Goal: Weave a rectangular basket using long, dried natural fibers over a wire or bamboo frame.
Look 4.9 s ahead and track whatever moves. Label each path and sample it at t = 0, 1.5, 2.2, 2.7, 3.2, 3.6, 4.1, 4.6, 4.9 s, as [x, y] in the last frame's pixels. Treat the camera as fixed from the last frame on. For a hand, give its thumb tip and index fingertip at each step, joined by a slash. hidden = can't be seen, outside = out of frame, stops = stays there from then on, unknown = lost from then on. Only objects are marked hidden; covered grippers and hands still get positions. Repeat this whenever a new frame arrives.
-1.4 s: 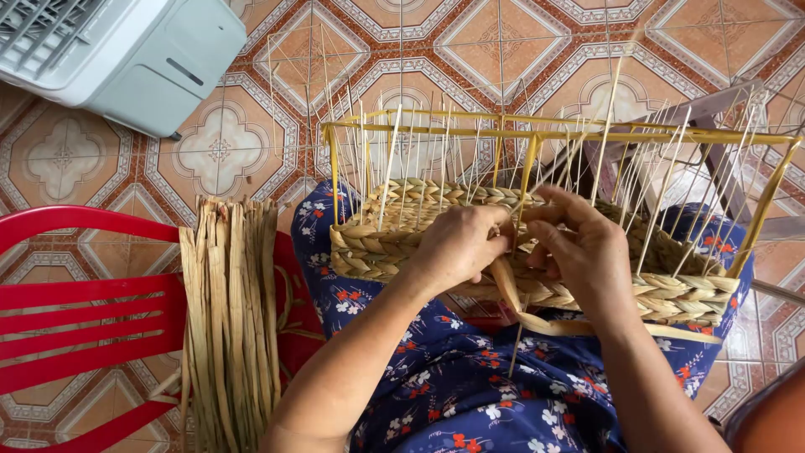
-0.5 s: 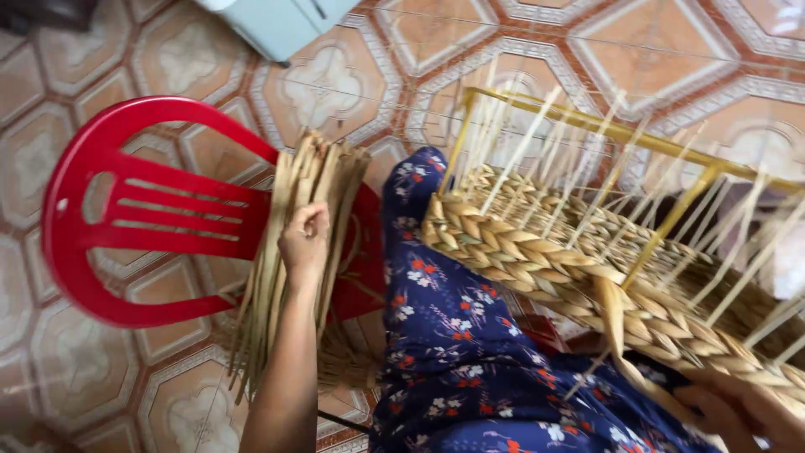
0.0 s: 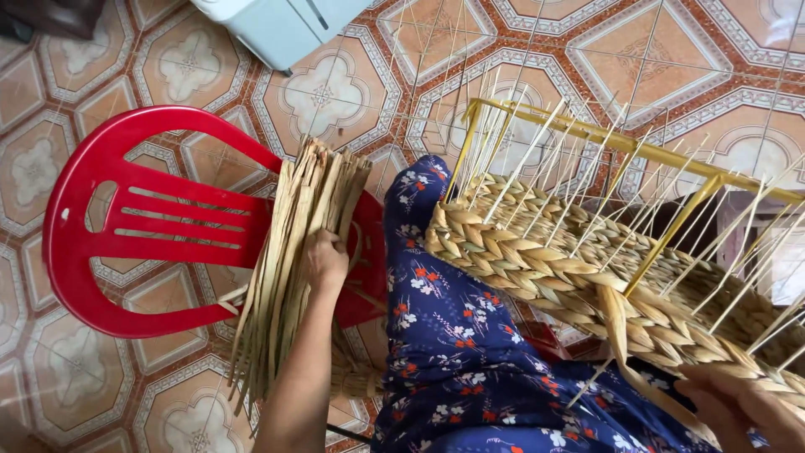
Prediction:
woven basket on yellow wire frame: [616, 264] [644, 266] [644, 266] [644, 266] [644, 266] [651, 264] [646, 265] [639, 263] [636, 263]
long dried fiber strand: hidden [655, 368] [625, 390] [644, 356] outside [803, 435] outside [802, 397] [796, 394]
dried fiber strand: [642, 384] [642, 384] [642, 384] [642, 384] [642, 384] [605, 403] [595, 404] [595, 398] [590, 397]
left hand: [338, 244]/[334, 239] [570, 400]/[589, 405] [639, 414]/[594, 408] [542, 310]/[543, 315] [599, 397]/[597, 395] [606, 272]/[613, 256] [598, 259]/[588, 270] [592, 254]/[577, 272] [595, 246]/[579, 266]
right hand: [696, 388]/[692, 373] [754, 340]/[754, 324] [636, 401]/[637, 429] [742, 424]/[737, 428] outside unknown

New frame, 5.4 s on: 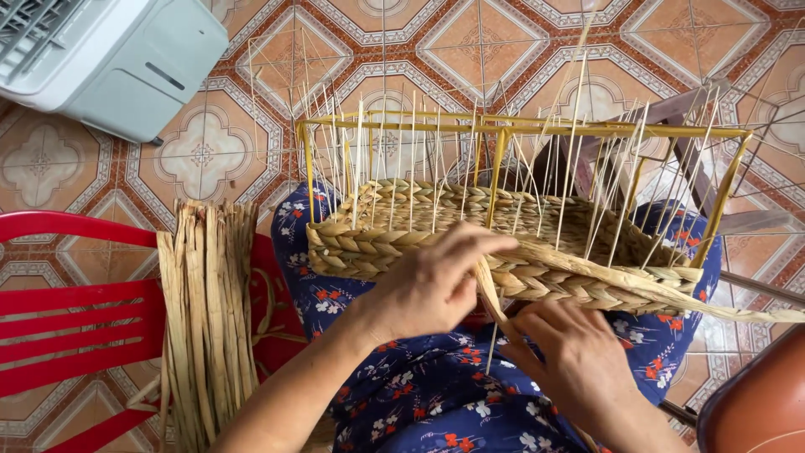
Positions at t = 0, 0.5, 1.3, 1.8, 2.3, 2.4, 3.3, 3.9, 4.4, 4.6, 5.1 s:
long dried fiber strand: [642, 288] [740, 371] [567, 330] [589, 351] [594, 358] [591, 361] [586, 355] [706, 316] [680, 166] [678, 155] [622, 269]
dried fiber strand: [509, 330] [653, 188] [654, 261] [673, 246] [607, 273] [582, 256] [642, 285] [539, 261] [693, 328] [606, 302] [636, 343]
left hand: [476, 264]/[503, 235] [498, 237]/[499, 237] [495, 242]/[500, 229] [514, 244]/[515, 241] [520, 248]/[525, 242] [525, 253]/[524, 247] [518, 226]/[527, 215] [528, 256]/[532, 255] [512, 249]/[514, 232] [518, 242]/[521, 238] [543, 254]/[560, 241]
right hand: [512, 341]/[526, 320] [542, 251]/[545, 242] [535, 221]/[534, 216] [575, 273]/[583, 228] [585, 277]/[595, 258] [576, 265]/[585, 255] [611, 292]/[636, 274] [546, 269]/[541, 252] [538, 233]/[537, 213] [626, 231]/[612, 236] [611, 282]/[619, 249]

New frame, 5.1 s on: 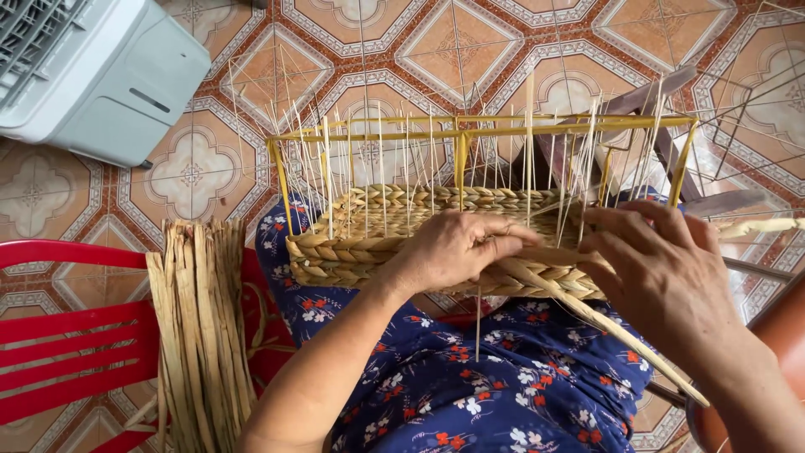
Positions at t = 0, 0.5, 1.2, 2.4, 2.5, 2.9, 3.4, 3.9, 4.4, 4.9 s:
long dried fiber strand: [591, 257] [608, 288] [601, 273] [608, 306] [613, 309] [594, 295] [585, 290] [584, 291] [586, 291] [593, 298]
dried fiber strand: [610, 327] [608, 324] [595, 280] [681, 225] [682, 223] [676, 224] stops
left hand: [517, 248]/[533, 234] [505, 231]/[520, 226] [526, 261]/[525, 250] [513, 237]/[530, 235] [513, 237]/[529, 234] [513, 235]/[527, 232] [514, 233]/[528, 226] [512, 231]/[528, 223] [511, 232]/[528, 224] [513, 254]/[521, 211]
right hand: [582, 270]/[587, 238] [647, 304]/[652, 279] [624, 306]/[614, 276] [560, 210]/[558, 215] [558, 199]/[553, 208] [549, 202]/[547, 200] [545, 208]/[549, 205] stops

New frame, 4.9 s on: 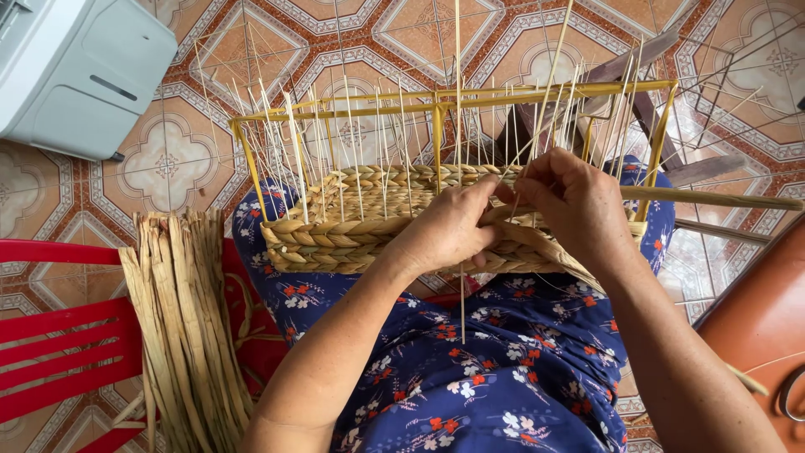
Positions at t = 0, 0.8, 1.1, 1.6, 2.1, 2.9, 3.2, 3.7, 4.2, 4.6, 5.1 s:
long dried fiber strand: [579, 271] [589, 291] [559, 339] [561, 342] [563, 337] [668, 136] [678, 174] [614, 224] [625, 237] [614, 237] [735, 273]
dried fiber strand: [654, 194] [662, 152] [662, 161] [659, 224] [610, 241] [692, 290] [596, 273] [609, 306] [610, 296] [599, 246] [639, 195]
left hand: [496, 231]/[502, 187] [501, 215]/[505, 214] [500, 215]/[506, 216] [513, 213]/[520, 211] [510, 209]/[513, 203] [522, 219]/[515, 209] [515, 217]/[522, 211] [527, 226]/[538, 214] [495, 200]/[490, 187] [545, 218]/[549, 209] [537, 220]/[534, 211]
right hand: [522, 185]/[527, 178] [583, 242]/[582, 228] [535, 248]/[537, 250] [546, 244]/[553, 225] [572, 252]/[591, 246] [557, 223]/[563, 224] [584, 189]/[569, 197] [615, 242]/[621, 209] [643, 251]/[665, 231] [627, 264]/[634, 247] [561, 217]/[566, 190]

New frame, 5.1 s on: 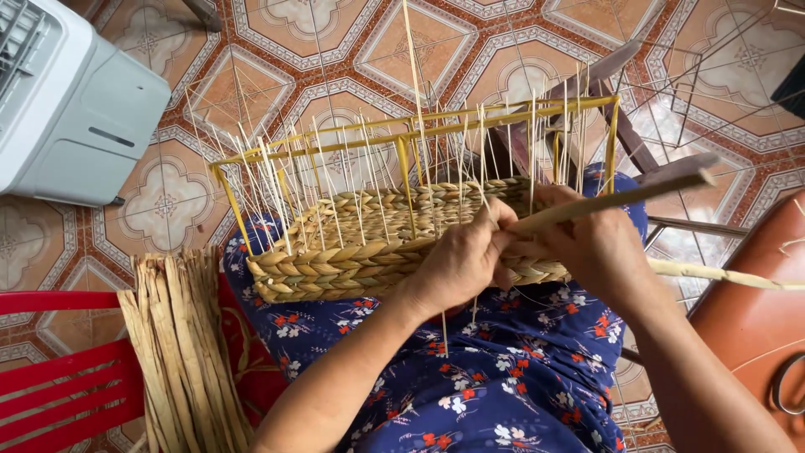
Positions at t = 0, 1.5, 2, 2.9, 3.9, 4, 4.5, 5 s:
long dried fiber strand: [704, 272] hidden hidden [674, 232] [760, 321] [726, 328] [647, 306] [626, 281]
dried fiber strand: [610, 200] [627, 185] [633, 185] [591, 306] [599, 227] [566, 181] [611, 230] [621, 225]
left hand: [513, 231]/[510, 222] [547, 233]/[534, 231] [540, 221]/[537, 217] [524, 233]/[515, 214] [566, 233]/[558, 232] [557, 223]/[554, 222] [571, 226]/[579, 217] [556, 231]/[551, 201]
right hand: [538, 226]/[541, 200] [579, 258]/[575, 240] [562, 249]/[564, 237] [610, 317]/[585, 282] [567, 249]/[558, 224] [581, 227]/[579, 218] [634, 232]/[638, 209] [643, 269]/[650, 245]

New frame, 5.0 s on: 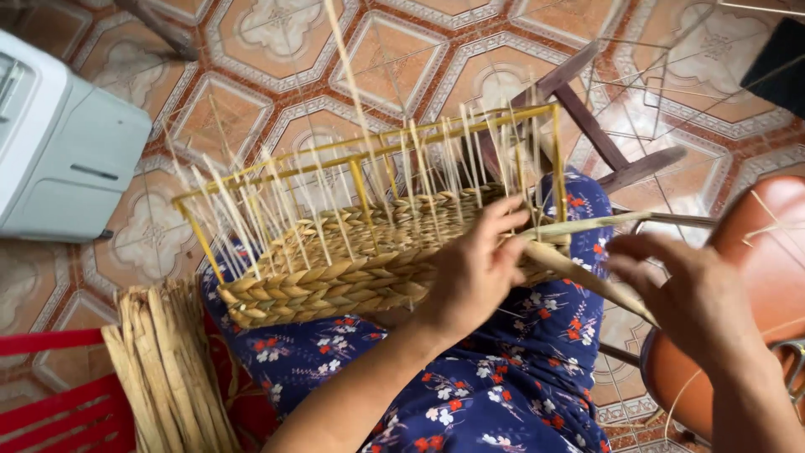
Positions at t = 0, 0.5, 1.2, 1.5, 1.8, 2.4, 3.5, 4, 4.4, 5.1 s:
woven basket on yellow wire frame: [384, 234] [404, 238] [386, 239] [384, 238] [381, 237] [383, 235] [394, 234] [357, 156] [435, 258] [410, 289]
long dried fiber strand: [591, 281] [620, 221] [635, 219] [550, 128] [530, 108] [583, 228] [607, 216] outside [495, 402] outside
dried fiber strand: [585, 225] [609, 253] [598, 264] [571, 284] [589, 274] [592, 255] hidden hidden [289, 285] hidden
left hand: [521, 235]/[514, 206] [579, 246]/[563, 238] [561, 245]/[556, 240] [565, 253]/[550, 250] [551, 220]/[540, 228] [536, 209]/[543, 200] [578, 202]/[569, 186] outside/[276, 4] [243, 305]/[230, 298] [287, 384]/[265, 366]
right hand: [610, 266]/[616, 242] [640, 224]/[637, 215] [597, 217]/[612, 207] [564, 202]/[555, 180] [575, 206]/[558, 190] [625, 218]/[626, 213] [605, 216]/[609, 195] [594, 253]/[581, 242] [662, 277]/[587, 222] [564, 332]/[559, 276]

